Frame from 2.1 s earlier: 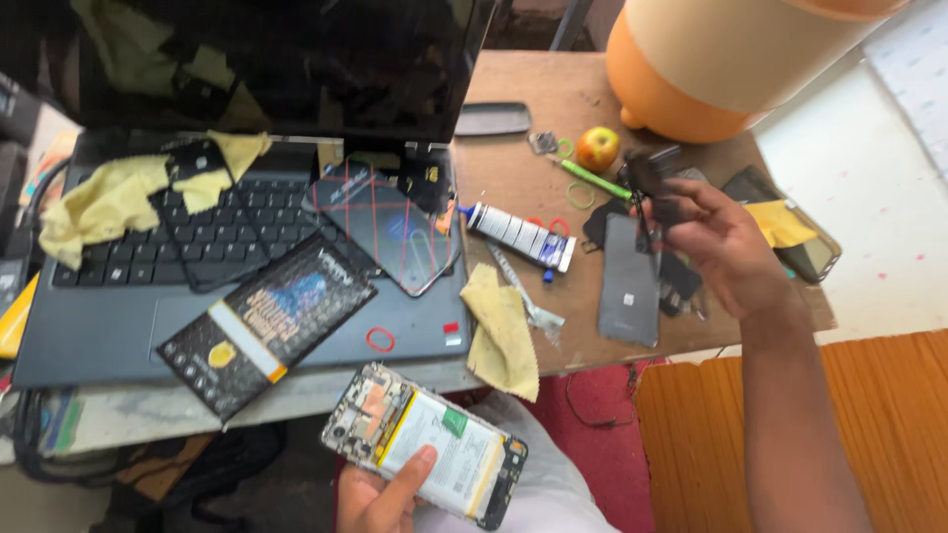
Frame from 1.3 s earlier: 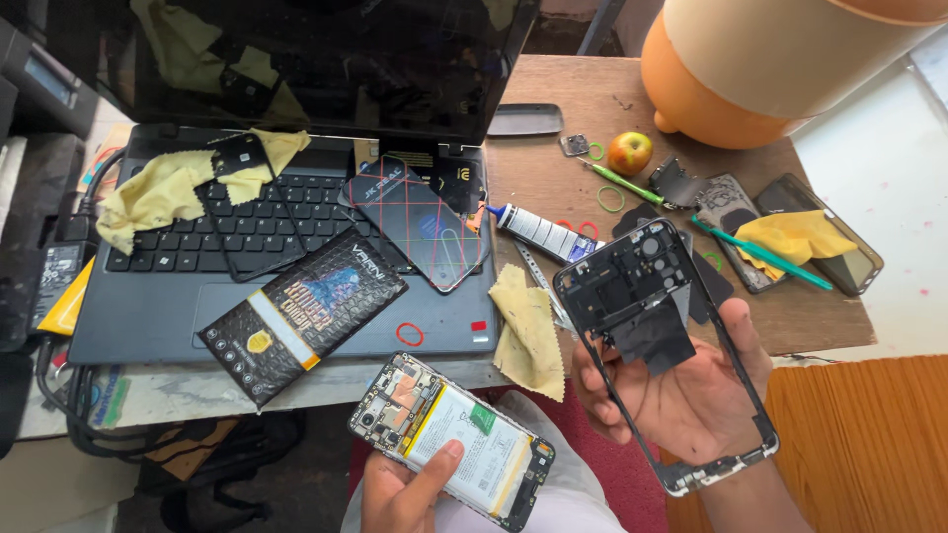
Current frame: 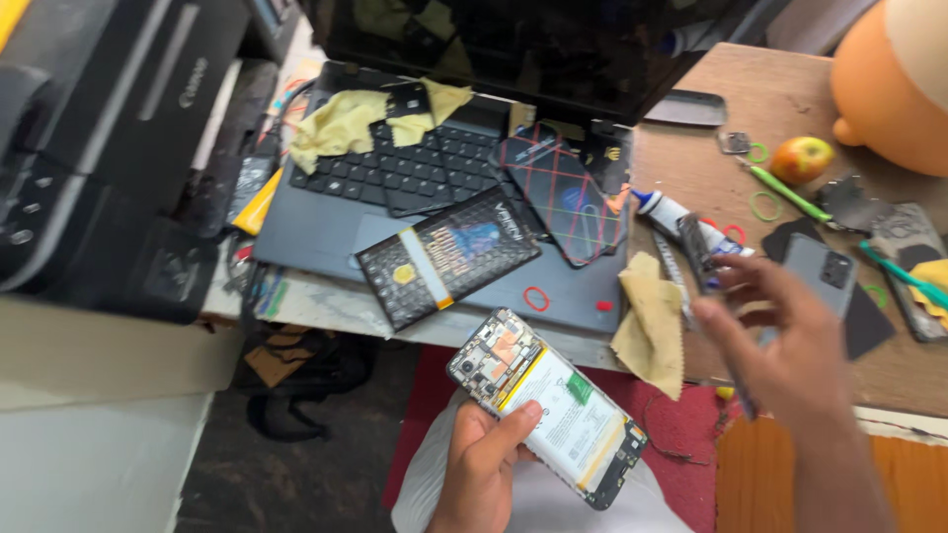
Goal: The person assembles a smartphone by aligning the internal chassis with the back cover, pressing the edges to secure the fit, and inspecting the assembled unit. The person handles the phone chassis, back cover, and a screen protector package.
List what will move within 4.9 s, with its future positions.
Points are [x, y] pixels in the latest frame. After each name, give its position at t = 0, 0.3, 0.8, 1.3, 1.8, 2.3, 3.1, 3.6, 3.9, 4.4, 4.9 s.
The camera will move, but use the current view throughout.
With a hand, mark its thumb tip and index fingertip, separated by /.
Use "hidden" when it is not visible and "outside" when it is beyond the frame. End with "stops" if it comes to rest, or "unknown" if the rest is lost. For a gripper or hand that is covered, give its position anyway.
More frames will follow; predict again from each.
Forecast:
phone chassis with exposed battery: [547, 407] [512, 405] [481, 406] [522, 391] [539, 392] [540, 390] [528, 393] [522, 394] [533, 393] [550, 389] [550, 391]
black phone midframe: [715, 311] [734, 268] [735, 275] [733, 266] [723, 296] [680, 333] [686, 369] [682, 368] [662, 354] [715, 266] [710, 266]
left hand: [532, 410]/[551, 389] [492, 409]/[512, 387] [458, 416]/[470, 381] [513, 406]/[530, 385] [533, 409]/[548, 382] [530, 411]/[547, 380] [522, 416]/[537, 378] [518, 417]/[538, 389] [523, 419]/[542, 388] [540, 417]/[557, 384] [538, 422]/[555, 386]
right hand: [702, 310]/[722, 269] [700, 277]/[749, 243] [524, 313]/[525, 271] [691, 298]/[745, 244] [720, 318]/[719, 256] [764, 314]/[632, 311] [780, 342]/[622, 338] [773, 344]/[619, 342] [748, 327]/[638, 310] [736, 247]/[724, 234] [665, 283]/[662, 257]

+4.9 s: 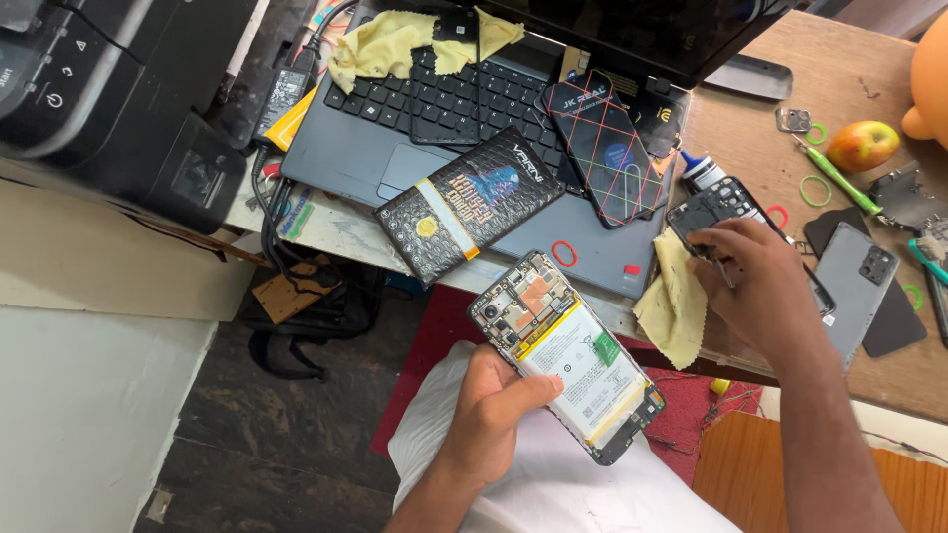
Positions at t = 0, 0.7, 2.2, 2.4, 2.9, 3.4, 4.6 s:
phone chassis with exposed battery: [566, 357] [567, 360] [543, 373] [543, 372] [538, 374] [498, 375] [576, 371]
black phone midframe: [745, 252] [747, 254] [731, 251] [731, 248] [831, 258] [736, 293] [724, 263]
left hand: [551, 385]/[570, 353] [552, 390]/[576, 356] [523, 404]/[539, 336] [523, 402]/[539, 343] [518, 406]/[521, 330] [467, 401]/[485, 363] [558, 391]/[584, 364]
right hand: [692, 265]/[693, 239] [714, 260]/[702, 242] [682, 288]/[738, 218] [695, 287]/[742, 221] [902, 277]/[845, 219] [786, 278]/[704, 234] [771, 246]/[723, 245]

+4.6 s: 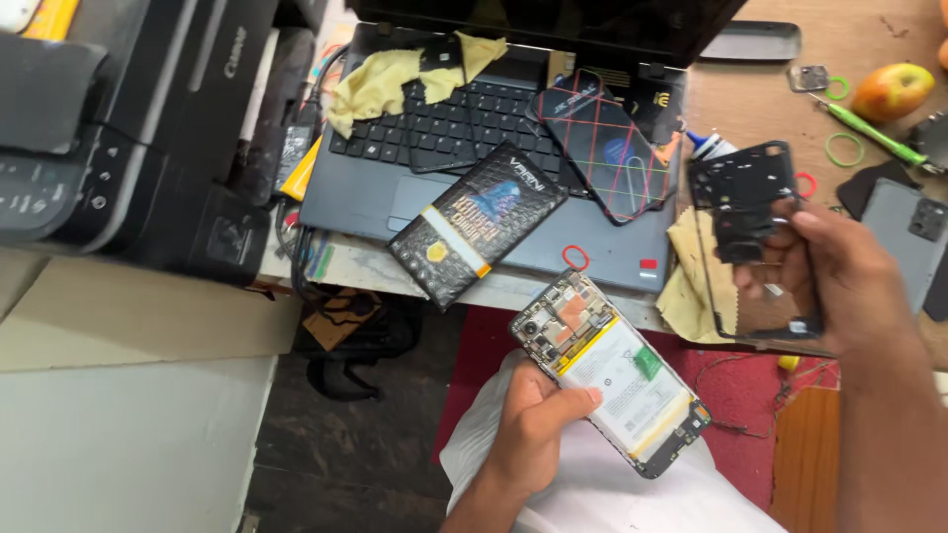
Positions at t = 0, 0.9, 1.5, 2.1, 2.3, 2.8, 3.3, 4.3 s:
phone chassis with exposed battery: [609, 373] [558, 388] [560, 380] [592, 384] [591, 383] [584, 381] [558, 380] [579, 379]
black phone midframe: [755, 241] [734, 257] [734, 257] [734, 257] [734, 257] [738, 252] stops
dark blue phone back cover: [898, 249] [898, 249] [898, 249] [898, 249] [898, 249] [898, 249] [890, 264] [827, 264]
left hand: [591, 396]/[617, 365] [542, 421]/[533, 337] [544, 402]/[558, 357] [572, 407]/[592, 360] [571, 406]/[587, 356] [562, 406]/[569, 338] [536, 404]/[550, 366] [556, 404]/[577, 356]
right hand: [808, 215]/[756, 220] [804, 244]/[849, 216] [818, 275]/[878, 242] [827, 270]/[876, 238] [730, 281]/[787, 236] [680, 286]/[741, 226] [838, 267]/[905, 242] [837, 273]/[846, 227]

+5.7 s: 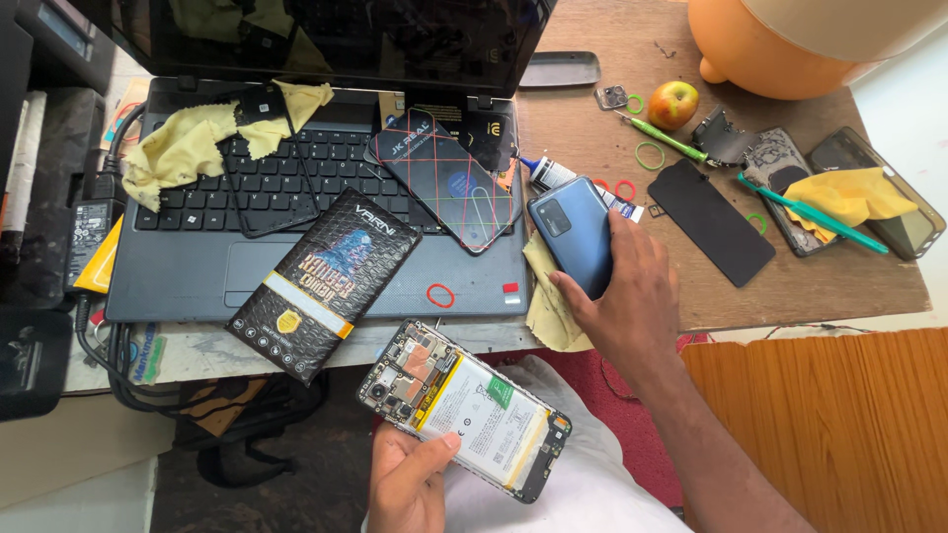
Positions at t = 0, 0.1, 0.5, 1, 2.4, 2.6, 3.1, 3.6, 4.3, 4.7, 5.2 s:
phone chassis with exposed battery: [464, 410] [465, 410] [465, 411] [468, 411] [460, 412] [468, 416] [462, 416] [470, 421] [508, 422] [513, 427] [495, 439]
black phone midframe: [584, 255] [584, 255] [580, 252] [610, 233] [675, 276] [664, 314] [632, 447] [636, 441] [671, 338] [655, 263] [625, 237]
dark blue phone back cover: [584, 249] [582, 249] [579, 247] [610, 230] [674, 284] [664, 322] [633, 453] [640, 447] [678, 341] [661, 266] [628, 235]
left hand: [446, 443]/[461, 394] [447, 442]/[462, 393] [448, 444]/[462, 395] [450, 442]/[462, 390] [444, 445]/[446, 384] [448, 446]/[450, 386] [455, 451]/[453, 381] [464, 454]/[475, 397] [499, 450]/[521, 416] [507, 460]/[526, 420] [488, 482]/[471, 392]
right hand: [552, 280]/[618, 213] [551, 282]/[615, 214] [545, 280]/[592, 220] [583, 271]/[621, 206] [766, 245]/[632, 227] [740, 272]/[608, 271] [735, 434]/[661, 426] [712, 430]/[685, 409] [668, 331]/[633, 313] [658, 253]/[630, 238] [608, 271]/[635, 189]

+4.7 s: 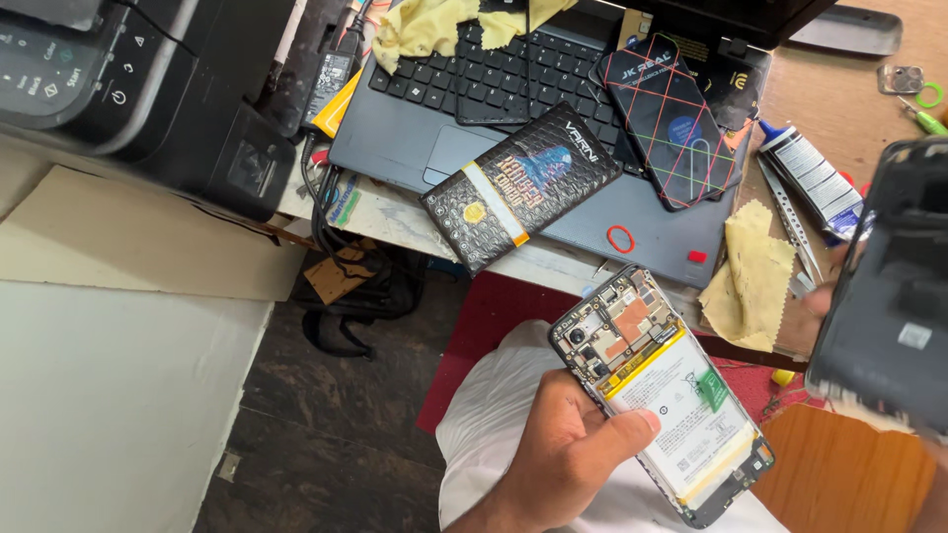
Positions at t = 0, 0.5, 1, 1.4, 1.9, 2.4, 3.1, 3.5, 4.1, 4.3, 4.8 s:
phone chassis with exposed battery: [662, 395] [623, 400] [596, 396] [593, 397] [592, 398] [593, 395] [597, 386] [629, 385] [599, 376] [620, 375] [666, 399]
black phone midframe: [896, 289] [886, 245] [906, 310] [892, 329] [869, 320] [894, 355] [940, 330] outside outside outside outside
dark blue phone back cover: [896, 296] [886, 245] [906, 310] [896, 330] [876, 322] [894, 355] [940, 330] outside outside outside outside
left hand: [647, 423]/[677, 395] [605, 436]/[611, 347] [576, 426]/[600, 379] [572, 425]/[589, 361] [573, 423]/[585, 359] [570, 420]/[579, 356] [574, 414]/[581, 335] [603, 406]/[610, 323] [584, 402]/[586, 330] [605, 402]/[602, 330] [656, 426]/[653, 383]
right hand: [885, 282]/[847, 255] [819, 279]/[913, 194] [788, 354]/[920, 267] [774, 384]/[907, 292] [764, 385]/[912, 279] [792, 427]/[905, 305] [918, 423]/outside outside/[914, 243] outside/[929, 243] outside/[940, 245] outside/[910, 260]

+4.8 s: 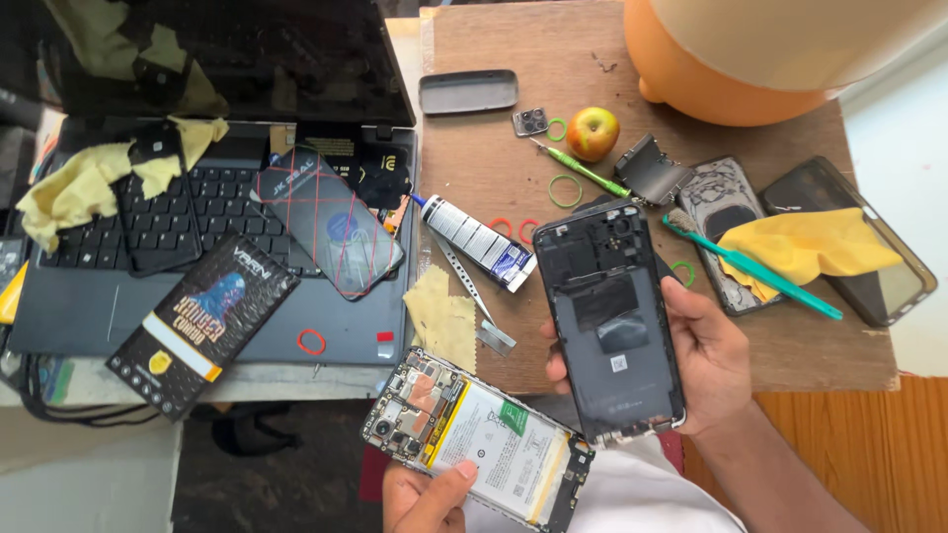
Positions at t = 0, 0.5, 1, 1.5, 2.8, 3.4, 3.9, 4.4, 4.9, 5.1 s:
phone chassis with exposed battery: [477, 440] [482, 437] [491, 436] [489, 428] [499, 413] [503, 412] [502, 414] [519, 353] [473, 362] [480, 360]
black phone midframe: [609, 323] [605, 352] [617, 382] [614, 389] [642, 410] [649, 410] [641, 416] [645, 373] [666, 340] [664, 328]
dark blue phone back cover: [610, 327] [606, 356] [618, 384] [616, 392] [644, 413] [651, 413] [643, 420] [647, 377] [666, 344] [665, 332]
left hand: [464, 472]/[467, 425] [480, 469]/[472, 416] [489, 466]/[470, 414] [485, 456]/[470, 425] [497, 440]/[489, 412] [502, 441]/[500, 402] [500, 441]/[495, 409] [516, 366]/[517, 339] [475, 377]/[469, 349] [480, 376]/[467, 354]
right hand: [675, 281]/[571, 281] [646, 309]/[589, 291] [647, 336]/[598, 323] [633, 338]/[597, 309] [648, 357]/[613, 324] [655, 364]/[624, 315] [649, 373]/[628, 349] [652, 328]/[638, 301] [667, 290]/[654, 268] [665, 280]/[652, 261]

